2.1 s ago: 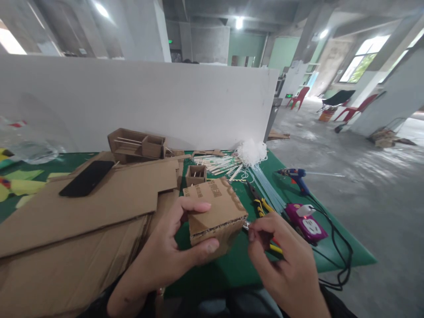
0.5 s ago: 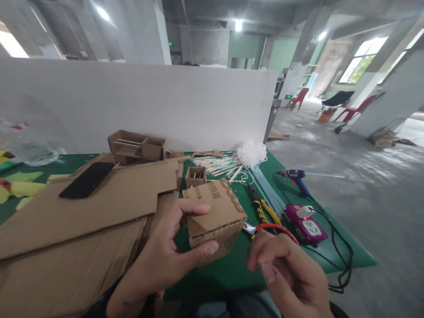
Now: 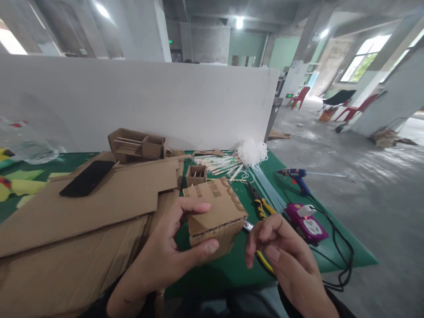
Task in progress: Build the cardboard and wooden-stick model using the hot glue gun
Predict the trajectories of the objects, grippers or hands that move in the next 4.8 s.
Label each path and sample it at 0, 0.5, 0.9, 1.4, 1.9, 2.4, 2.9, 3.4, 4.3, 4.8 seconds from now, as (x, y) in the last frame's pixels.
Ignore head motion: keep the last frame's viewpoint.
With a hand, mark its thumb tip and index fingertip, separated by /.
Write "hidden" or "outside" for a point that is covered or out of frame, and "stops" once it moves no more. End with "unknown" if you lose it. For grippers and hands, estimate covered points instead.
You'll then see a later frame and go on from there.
cardboard house model with roof: (213, 216) (214, 215) (214, 216) (213, 216) (214, 216) (214, 216) (213, 215) (214, 214) (215, 211) (205, 210)
right hand: (268, 242)/(264, 243) (272, 214)/(265, 228) (265, 216)/(267, 224) (259, 223)/(255, 212) (258, 220)/(262, 222) (269, 209)/(260, 211) (266, 209)/(258, 205) (267, 209)/(270, 218) (256, 207)/(251, 202) (253, 211)/(254, 216)

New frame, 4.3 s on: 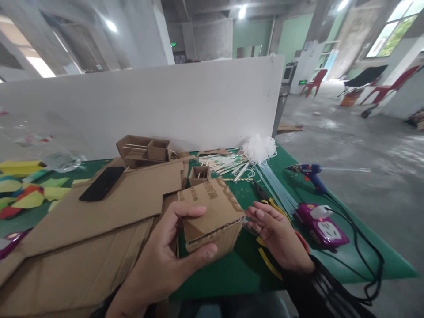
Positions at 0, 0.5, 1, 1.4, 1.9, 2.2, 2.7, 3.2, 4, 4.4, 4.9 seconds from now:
cardboard house model with roof: (210, 217) (200, 216) (200, 215) (179, 206) (190, 200) (197, 201) (199, 201) stops
left hand: (213, 240)/(198, 215) (204, 245)/(196, 226) (201, 245)/(197, 222) (179, 228)/(163, 197) (191, 226)/(177, 203) (196, 230)/(195, 214) (197, 231)/(200, 217) stops
right hand: (258, 210)/(254, 204) (255, 214)/(257, 220) (257, 212)/(250, 207) (262, 213)/(258, 207) (262, 211)/(264, 222) (265, 205)/(267, 221) (270, 206)/(269, 224) (259, 213)/(253, 211) (261, 210)/(255, 210) (255, 215)/(255, 210) (253, 214)/(250, 213)

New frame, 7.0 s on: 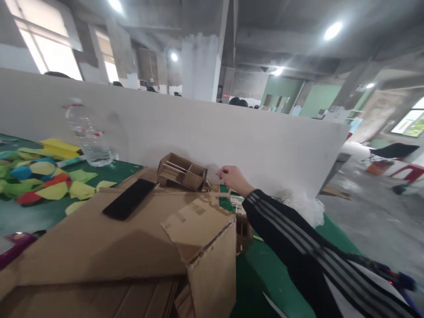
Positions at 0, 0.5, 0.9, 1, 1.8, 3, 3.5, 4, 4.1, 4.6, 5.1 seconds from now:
cardboard house model with roof: hidden hidden hidden (213, 252) (229, 282) outside (276, 316) (277, 316) (277, 316) outside (272, 303)
small cardboard box with sticks: (243, 233) (243, 233) (243, 233) (243, 233) (243, 233) hidden hidden (263, 221) (276, 234) (309, 290) (270, 303)
right hand: (214, 171)/(218, 178) (208, 171)/(201, 171) (250, 262)/(239, 241) (255, 287)/(241, 253) (274, 304)/(266, 257) (266, 279)/(254, 271) unknown

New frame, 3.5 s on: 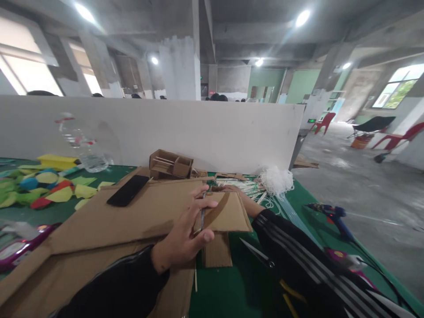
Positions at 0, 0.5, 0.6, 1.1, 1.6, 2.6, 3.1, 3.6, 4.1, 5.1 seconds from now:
cardboard house model with roof: (221, 223) (222, 223) (222, 223) (223, 223) (219, 218) (221, 220) (215, 211) (216, 210) (221, 215) (220, 219)
small cardboard box with sticks: hidden (237, 190) (246, 197) (259, 220) (235, 236) (240, 252) (234, 239) (221, 241) (220, 245) (219, 245)
left hand: (212, 235)/(214, 206) (212, 233)/(214, 207) (212, 233)/(215, 206) (214, 228)/(216, 205) (209, 213)/(212, 196) (210, 221)/(214, 199) (205, 199)/(211, 188) (208, 197)/(213, 187) (209, 217)/(215, 197) (209, 226)/(213, 202)

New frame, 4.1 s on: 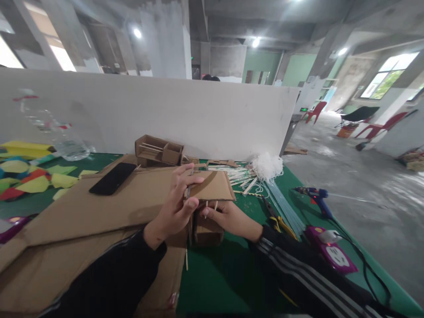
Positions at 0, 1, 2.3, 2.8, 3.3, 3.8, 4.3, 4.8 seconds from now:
left hand: (196, 201)/(203, 182) (196, 210)/(201, 187) (201, 249)/(204, 211) (203, 245)/(204, 214) (202, 243)/(205, 207) (201, 241)/(203, 205) (200, 238)/(203, 206) (200, 237)/(202, 205)
right hand: (202, 212)/(200, 216) (204, 212)/(203, 210) (212, 234)/(217, 207) (219, 236)/(216, 212) (218, 237)/(215, 212) (218, 234)/(215, 211) stops

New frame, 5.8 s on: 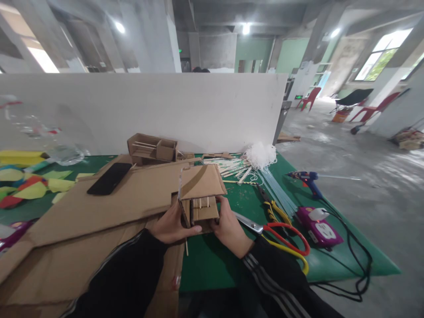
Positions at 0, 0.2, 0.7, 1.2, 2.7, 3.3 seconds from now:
left hand: (198, 227)/(197, 195) (199, 228)/(197, 194) (200, 230)/(197, 192) (200, 232)/(200, 203) (201, 237)/(199, 192) (201, 237)/(198, 191)
right hand: (215, 220)/(212, 198) (215, 222)/(215, 198) (217, 229)/(218, 198) (215, 221)/(216, 204) (218, 207)/(215, 196) (218, 201)/(215, 190)

